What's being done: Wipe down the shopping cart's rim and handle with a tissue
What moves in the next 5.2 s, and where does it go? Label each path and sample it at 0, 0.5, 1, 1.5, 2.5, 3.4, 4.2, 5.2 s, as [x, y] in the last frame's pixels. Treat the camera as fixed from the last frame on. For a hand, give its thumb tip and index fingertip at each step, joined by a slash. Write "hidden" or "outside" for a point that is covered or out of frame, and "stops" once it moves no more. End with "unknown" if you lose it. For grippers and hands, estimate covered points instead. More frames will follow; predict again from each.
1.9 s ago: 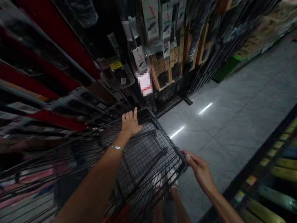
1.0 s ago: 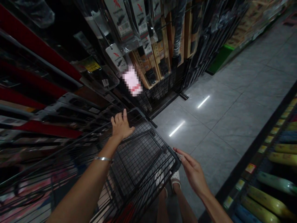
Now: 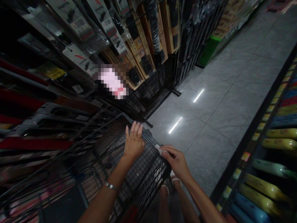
crumpled white tissue: [159, 149] [167, 173] [156, 177] [160, 177] [127, 151] [131, 148] [131, 146] [134, 141]
left hand: [140, 139]/[143, 125] [141, 193]/[142, 179] [152, 190]/[157, 188] [151, 193]/[154, 192] [122, 164]/[124, 166] [117, 156]/[118, 161] [116, 159]/[119, 160] [122, 154]/[120, 154]
right hand: [161, 152]/[158, 150] [170, 175]/[166, 173] [161, 189]/[153, 185] [164, 182]/[158, 181] [131, 151]/[127, 154] [134, 148]/[130, 150] [134, 147]/[130, 148] [136, 142]/[134, 143]

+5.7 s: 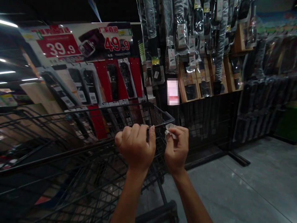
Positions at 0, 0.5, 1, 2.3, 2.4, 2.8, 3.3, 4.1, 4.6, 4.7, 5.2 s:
crumpled white tissue: [169, 131] [169, 133] [167, 145] [166, 153] [166, 160] [169, 164] [167, 169] [154, 182] [154, 180] [157, 179] [178, 165]
left hand: [152, 126]/[147, 132] [152, 126]/[147, 133] [153, 129]/[148, 133] [144, 172]/[146, 162] [144, 172]/[146, 161] [145, 172]/[146, 161] [140, 179]/[145, 166] [139, 179]/[145, 164] stops
right hand: [173, 133]/[170, 130] [170, 139]/[166, 136] [169, 152]/[163, 149] [168, 158]/[164, 156] [169, 161]/[164, 161] [171, 166]/[166, 165] [169, 172]/[164, 171] [154, 188]/[150, 184] [158, 185]/[152, 185] [161, 182]/[156, 183] [176, 167]/[176, 162]

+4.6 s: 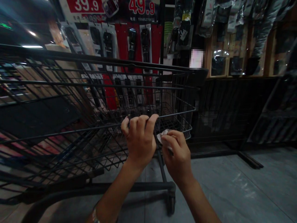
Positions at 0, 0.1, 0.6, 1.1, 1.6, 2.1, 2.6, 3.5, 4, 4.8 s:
crumpled white tissue: [163, 136] [166, 137] [191, 129] [161, 115] [176, 109] [157, 126] [158, 136] [188, 129] [188, 130] [142, 147]
left hand: [147, 130]/[156, 116] [147, 130]/[156, 116] [146, 130]/[156, 116] [149, 129]/[154, 121] [148, 131]/[156, 119] [150, 131]/[155, 119] [146, 130]/[155, 117] [150, 140]/[157, 121] [140, 155]/[143, 143] [138, 158]/[140, 152]
right hand: [166, 143]/[161, 139] [169, 142]/[165, 140] [189, 131]/[189, 126] [163, 127]/[155, 119] [179, 119]/[172, 109] [159, 136]/[153, 136] [160, 143]/[154, 148] [191, 133]/[188, 132] [187, 133]/[187, 128] [147, 155]/[138, 148]

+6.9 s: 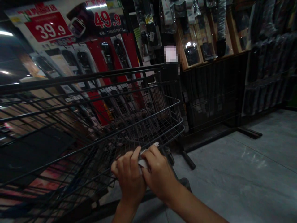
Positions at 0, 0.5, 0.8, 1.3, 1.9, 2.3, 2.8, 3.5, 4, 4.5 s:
crumpled white tissue: [148, 155] [158, 142] [159, 143] [179, 131] [184, 127] [182, 131] [150, 156] [141, 149] [142, 152] [156, 145]
left hand: [139, 162]/[139, 148] [138, 161]/[139, 148] [139, 161]/[139, 148] [138, 161]/[140, 148] [138, 161]/[139, 148] [138, 162]/[140, 149] [139, 163]/[140, 149] [139, 166]/[140, 154] stops
right hand: [148, 166]/[139, 161] [163, 149]/[160, 149] [165, 148]/[162, 148] [184, 132]/[183, 133] [183, 133]/[180, 129] [183, 136]/[179, 136] [156, 163]/[151, 166] [143, 158]/[138, 152] [145, 156]/[140, 156] [159, 148]/[154, 147]

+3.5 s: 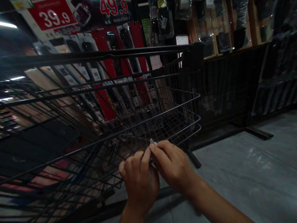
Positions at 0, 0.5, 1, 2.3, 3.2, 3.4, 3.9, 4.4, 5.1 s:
crumpled white tissue: [153, 144] [154, 147] [169, 141] [197, 118] [143, 116] [129, 125] [171, 112] [181, 103] [196, 103]
left hand: [149, 162]/[150, 150] [148, 163]/[150, 148] [148, 164]/[150, 148] [151, 167]/[152, 149] [121, 157]/[117, 138] [129, 151]/[126, 135] [129, 145]/[128, 128] [125, 147]/[126, 133] [123, 155]/[121, 141]
right hand: [156, 154]/[149, 147] [158, 152]/[152, 152] [173, 144]/[167, 142] [200, 122]/[197, 117] [153, 132]/[135, 122] [132, 142]/[120, 133] [175, 120]/[167, 118] [179, 108]/[178, 100] [201, 107]/[195, 103]

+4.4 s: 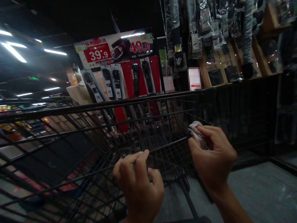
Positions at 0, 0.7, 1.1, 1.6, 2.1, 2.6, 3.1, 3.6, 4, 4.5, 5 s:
crumpled white tissue: [197, 132] [211, 134] [219, 130] [213, 134] [208, 134] [155, 164] [160, 132] [186, 158] [153, 150] [190, 145] [218, 133]
left hand: [145, 165]/[148, 153] [144, 174]/[145, 161] [146, 173]/[145, 160] [148, 171]/[146, 159] [148, 173]/[146, 159] [150, 173]/[147, 160] [147, 179]/[147, 162] [146, 180]/[149, 162] [147, 179]/[149, 164] [147, 180]/[149, 162] [147, 178]/[148, 161]
right hand: [195, 135]/[194, 129] [216, 138]/[211, 135] [224, 137]/[218, 127] [207, 149]/[212, 124] [212, 145]/[207, 131] [165, 174]/[152, 165] [168, 145]/[156, 132] [197, 170]/[181, 158] [164, 163]/[153, 143] [196, 154]/[186, 145] [221, 136]/[217, 132]

